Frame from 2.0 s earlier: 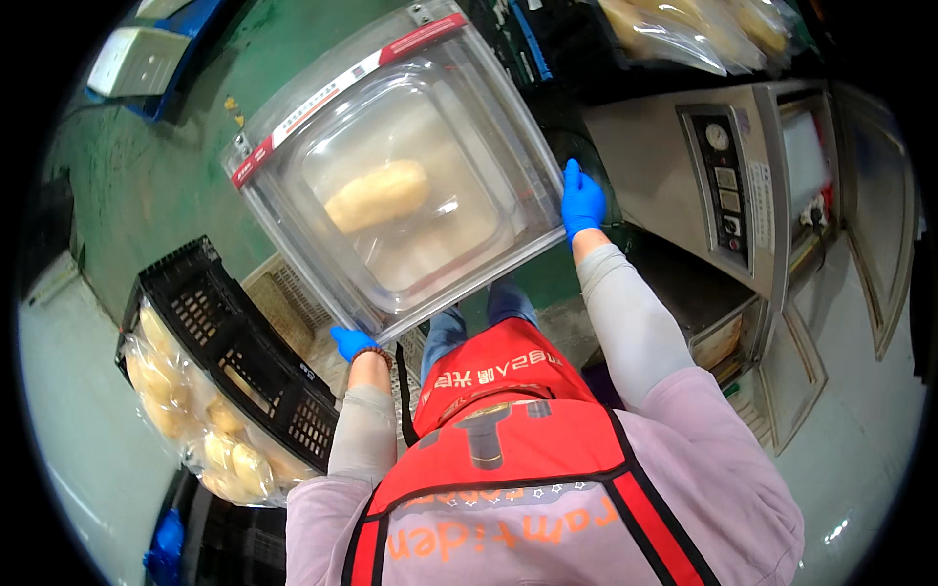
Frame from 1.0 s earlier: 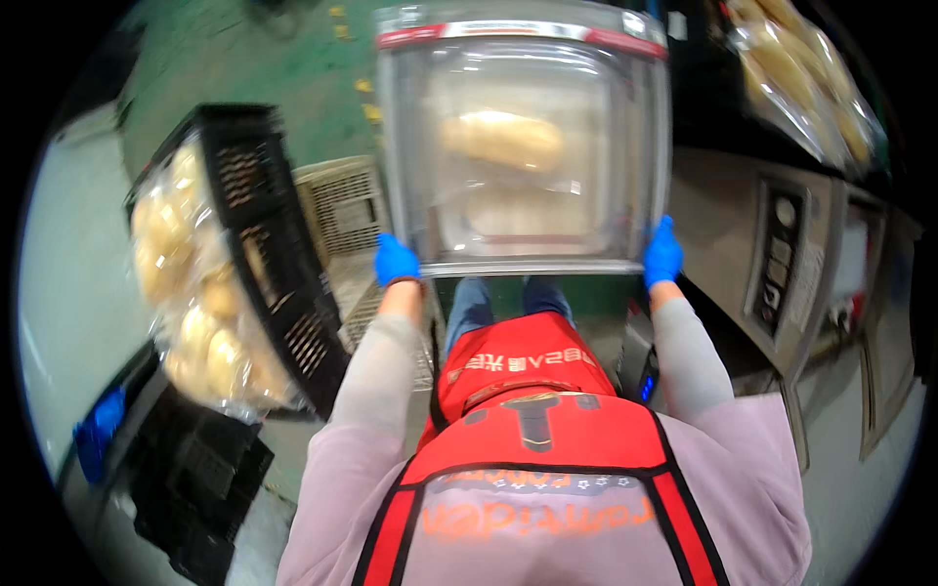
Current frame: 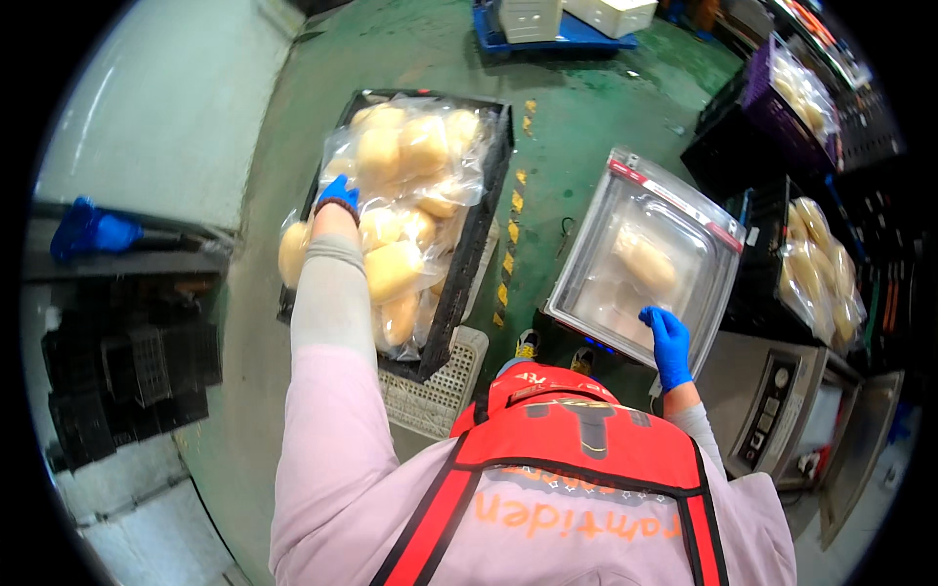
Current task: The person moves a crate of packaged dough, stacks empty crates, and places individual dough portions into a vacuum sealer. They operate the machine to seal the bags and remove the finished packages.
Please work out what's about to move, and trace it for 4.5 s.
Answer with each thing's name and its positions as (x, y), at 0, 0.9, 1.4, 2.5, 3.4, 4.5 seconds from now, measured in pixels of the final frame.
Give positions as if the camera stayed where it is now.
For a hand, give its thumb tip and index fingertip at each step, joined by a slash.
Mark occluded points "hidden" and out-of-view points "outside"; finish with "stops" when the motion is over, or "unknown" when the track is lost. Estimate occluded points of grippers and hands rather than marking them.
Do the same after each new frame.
clear bag with two round dough portions: (400, 148) (651, 278) (735, 542) outside outside (658, 560)
left hand: (346, 171)/(352, 182) (686, 255)/(670, 246) (762, 562)/(775, 559) (752, 581)/(750, 583) outside (683, 569)/(682, 569)
right hand: (660, 316)/(653, 314) (718, 398)/(759, 356) (738, 583)/(746, 576) outside outside (627, 584)/outside

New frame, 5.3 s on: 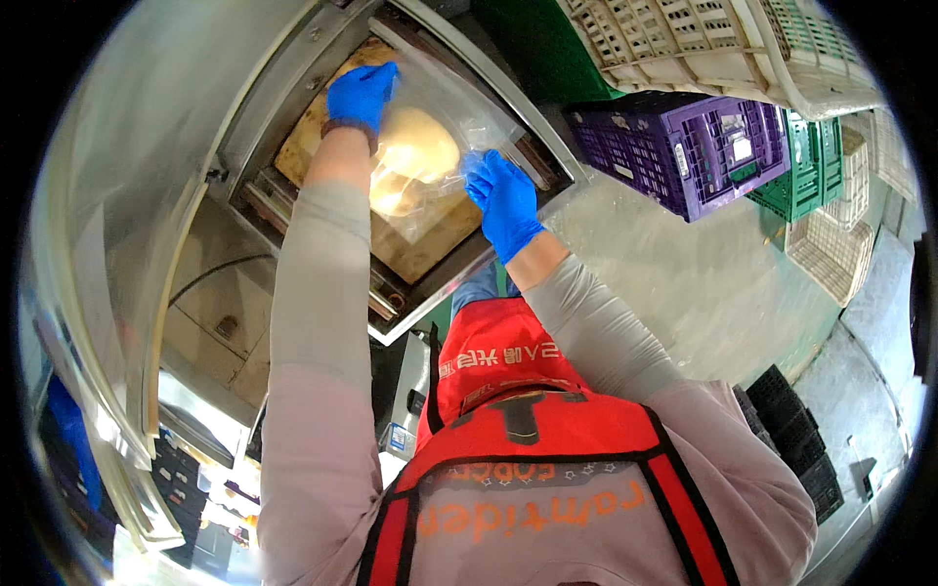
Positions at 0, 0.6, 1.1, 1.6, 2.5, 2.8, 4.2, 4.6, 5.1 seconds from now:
clear bag with two round dough portions: (410, 161) (429, 146) (444, 150) (448, 149) (421, 147) (421, 144) (422, 152) (288, 296) (397, 163)
left hand: (393, 67)/(391, 77) (422, 53)/(406, 63) (473, 83)/(443, 50) (485, 96)/(438, 46) (418, 48)/(420, 38) (415, 47)/(414, 41) (414, 43)/(385, 30) (195, 512)/(174, 482) (363, 256)/(351, 239)
right hand: (491, 155)/(481, 160) (500, 154)/(493, 160) (499, 156)/(490, 161) (526, 163)/(526, 141) (522, 145)/(530, 148) (522, 144)/(530, 149) (510, 172)/(513, 138) (557, 8)/(560, 11) (479, 77)/(488, 71)

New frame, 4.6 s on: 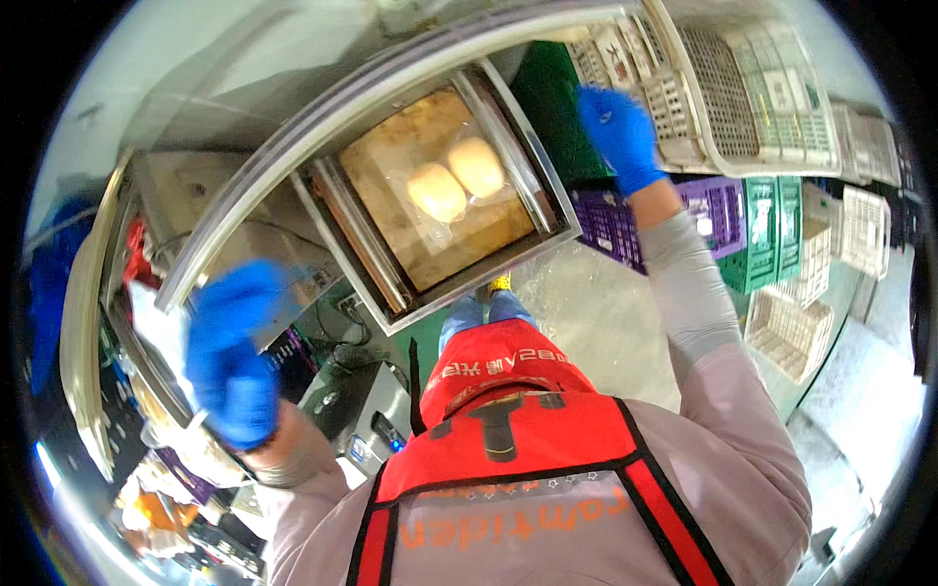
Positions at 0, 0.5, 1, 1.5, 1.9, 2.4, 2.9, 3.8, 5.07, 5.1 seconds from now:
clear vacuum sealer lid with yellow sticker: (344, 95) (344, 95) (344, 95) (344, 95) (344, 95) (344, 95) (344, 95) (344, 95) (421, 194) (424, 192)
left hand: (239, 345)/(242, 302) (397, 251)/(386, 238) (434, 185)/(427, 180) (433, 184)/(426, 179) (432, 186)/(423, 181) (427, 185)/(391, 184) (490, 134)/(494, 113) (428, 166)/(411, 144) (333, 298)/(362, 311) (336, 298)/(364, 312)
right hand: (583, 101)/(584, 104) (515, 139)/(521, 137) (512, 140)/(520, 142) (522, 140)/(529, 141) (526, 136)/(534, 137) (525, 161)/(528, 141) (525, 214)/(522, 178) (579, 168)/(585, 136) (572, 184)/(579, 198) (574, 183)/(578, 200)

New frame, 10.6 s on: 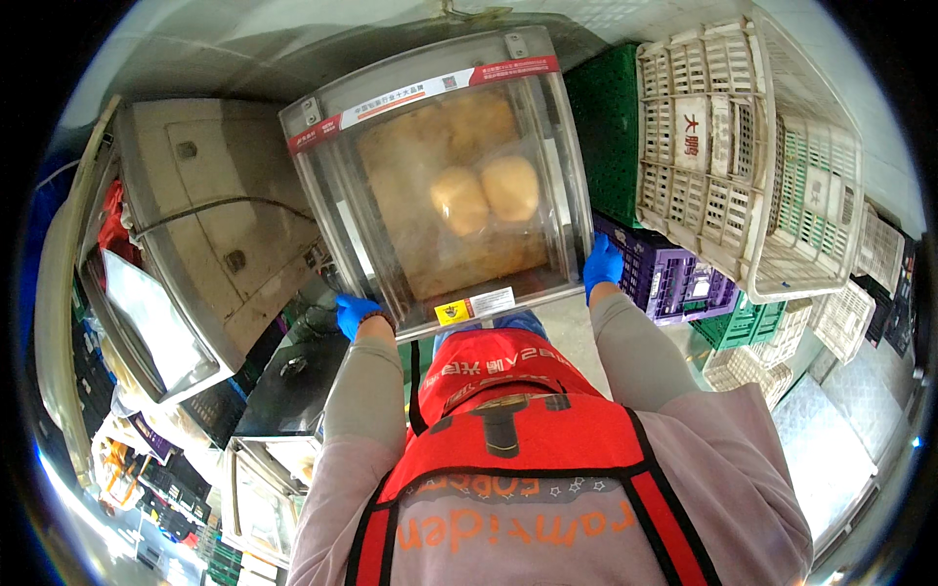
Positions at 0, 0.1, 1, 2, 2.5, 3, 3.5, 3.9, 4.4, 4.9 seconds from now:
clear vacuum sealer lid with yellow sticker: (443, 186) (440, 191) (404, 249) stops
left hand: (340, 296)/(357, 304) (345, 295)/(361, 303) (405, 382)/(401, 375) (377, 477)/(382, 476) (385, 484)/(391, 485) (389, 476)/(394, 478) (392, 474)/(397, 479) (402, 475)/(405, 476) (395, 475)/(396, 473) (378, 490)/(375, 497)
right hand: (602, 235)/(598, 245) (599, 238)/(600, 241) (608, 246)/(611, 226) (300, 428)/(287, 408) (300, 428)/(299, 417) (294, 414)/(291, 401) (305, 408)/(302, 395) (313, 412)/(310, 399) (313, 408)/(312, 397) (334, 478)/(312, 486)

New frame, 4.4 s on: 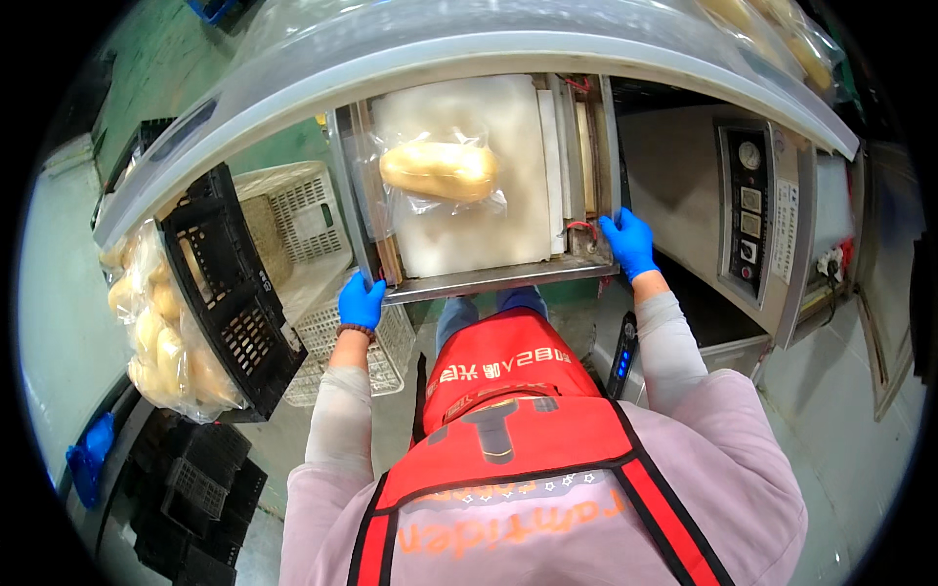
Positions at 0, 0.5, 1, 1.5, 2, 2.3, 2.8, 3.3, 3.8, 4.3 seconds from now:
clear bag with one long dough portion: (437, 170) (430, 172) (470, 187) (467, 246) (413, 368) (461, 431) (704, 443) (718, 473) (717, 492) (683, 494)
left hand: (381, 282)/(371, 275) (380, 273)/(347, 256) (413, 234)/(430, 227) (359, 273)/(392, 245) (249, 452)/(250, 430) (329, 558)/(278, 481) (678, 528)/(717, 468) (785, 467)/(784, 463) (779, 475)/(776, 468) (708, 327)/(709, 309)
right hand: (601, 219)/(614, 224) (462, 207)/(450, 142) (492, 231)/(499, 157) (508, 280)/(551, 176) (512, 457)/(460, 440) (639, 549)/(622, 541) (768, 500)/(784, 457) (716, 503)/(734, 481) (718, 520)/(728, 508) (691, 502)/(687, 499)

